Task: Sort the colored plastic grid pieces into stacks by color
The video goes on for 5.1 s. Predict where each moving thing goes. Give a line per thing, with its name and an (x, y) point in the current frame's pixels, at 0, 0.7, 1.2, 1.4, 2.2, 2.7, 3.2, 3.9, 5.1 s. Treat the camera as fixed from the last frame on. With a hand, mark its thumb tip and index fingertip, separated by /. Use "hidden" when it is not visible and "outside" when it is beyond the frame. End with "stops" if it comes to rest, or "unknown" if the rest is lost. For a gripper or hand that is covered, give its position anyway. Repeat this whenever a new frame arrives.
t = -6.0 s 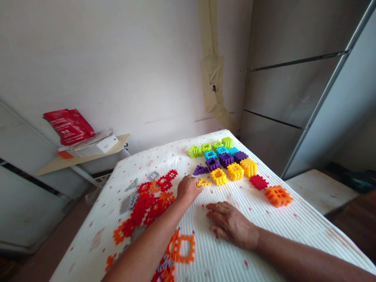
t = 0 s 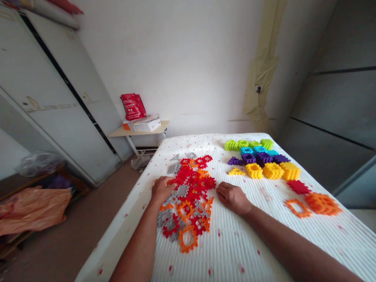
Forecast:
left hand: (174, 184)/(173, 180) (171, 182)/(169, 177) (169, 181)/(168, 176) (169, 181)/(168, 176) (166, 183)/(169, 176) (175, 187)/(176, 180) (170, 189)/(172, 183) (172, 185)/(174, 176) (175, 185)/(177, 182)
right hand: (220, 193)/(220, 198) (207, 197)/(203, 197) (188, 200)/(184, 192) (191, 195)/(189, 191) (214, 173)/(210, 172) (206, 187)/(205, 186) (198, 187)/(194, 180) (199, 168)/(200, 161) (201, 177)/(204, 172)

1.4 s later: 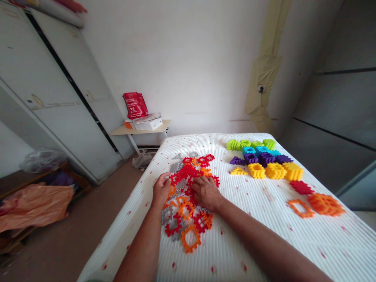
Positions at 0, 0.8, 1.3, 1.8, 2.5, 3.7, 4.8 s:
red window grid piece: hidden hidden hidden hidden hidden (209, 168) (281, 186)
left hand: (171, 180)/(171, 174) (168, 182)/(171, 175) (178, 186)/(179, 179) (172, 187)/(175, 181) (175, 183)/(176, 175) (178, 184)/(179, 181) (178, 183)/(179, 181)
right hand: (194, 193)/(192, 190) (216, 172)/(212, 171) (209, 186)/(207, 185) (201, 186)/(196, 179) (201, 167)/(202, 160) (204, 176)/(206, 171) (282, 190)/(283, 193)

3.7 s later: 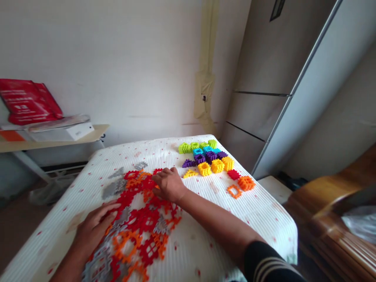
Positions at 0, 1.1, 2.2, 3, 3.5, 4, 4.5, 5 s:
red window grid piece: (157, 180) (222, 179) stops
red square frame piece: hidden (175, 190) (176, 192) (177, 192) (190, 195) (193, 197) (193, 196) (205, 185)
right hand: (152, 191)/(155, 183) (223, 182)/(225, 184) (177, 203)/(179, 192) (178, 200)/(178, 198) (200, 194)/(195, 198) (196, 202)/(197, 197) (195, 204)/(196, 198) (206, 191)/(210, 190)

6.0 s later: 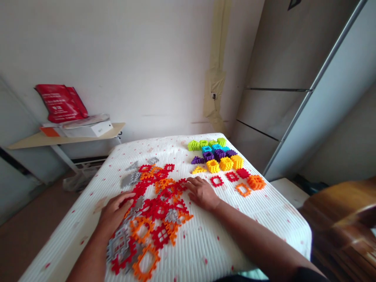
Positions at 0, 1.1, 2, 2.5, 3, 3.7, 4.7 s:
red window grid piece: (183, 185) (195, 190) (232, 175) stops
red window grid piece: (169, 168) (169, 168) (169, 168) (169, 168) (169, 168) (169, 167) (194, 196)
right hand: (190, 194)/(184, 186) (199, 181)/(197, 178) (232, 177)/(234, 176) (233, 179)/(235, 181) (232, 180)/(234, 181) (174, 172)/(168, 168) (193, 187)/(190, 187)

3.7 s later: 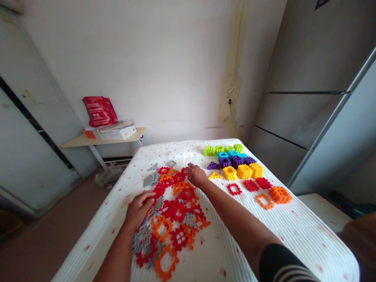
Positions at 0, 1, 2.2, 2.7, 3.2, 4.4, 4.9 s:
red window grid piece: (186, 171) (210, 202) (251, 183) stops
red square frame piece: hidden hidden hidden hidden hidden (178, 179) (204, 185)
right hand: (190, 176)/(185, 171) (209, 192)/(206, 192) (250, 186)/(256, 190) (251, 187)/(255, 190) (233, 192)/(234, 194) (177, 183)/(182, 175) (204, 192)/(206, 186)

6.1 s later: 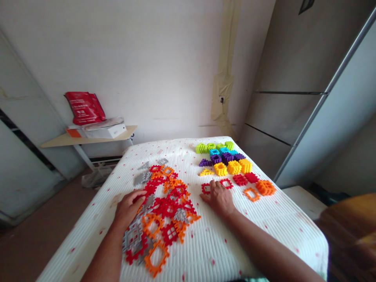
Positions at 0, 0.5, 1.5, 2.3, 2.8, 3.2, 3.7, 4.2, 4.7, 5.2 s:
red square frame piece: (207, 188) (214, 183) (225, 184) stops
red window grid piece: hidden hidden hidden hidden (155, 186) (163, 182) (201, 197) (200, 196) (240, 178) (240, 179)
right hand: (203, 194)/(211, 188) (216, 189)/(218, 183) (226, 187)/(229, 187) (210, 188)/(209, 186) (160, 188)/(159, 185) (171, 181)/(166, 181) (214, 202)/(209, 204) (200, 203)/(204, 197) (240, 180)/(245, 177) (238, 180)/(243, 182)

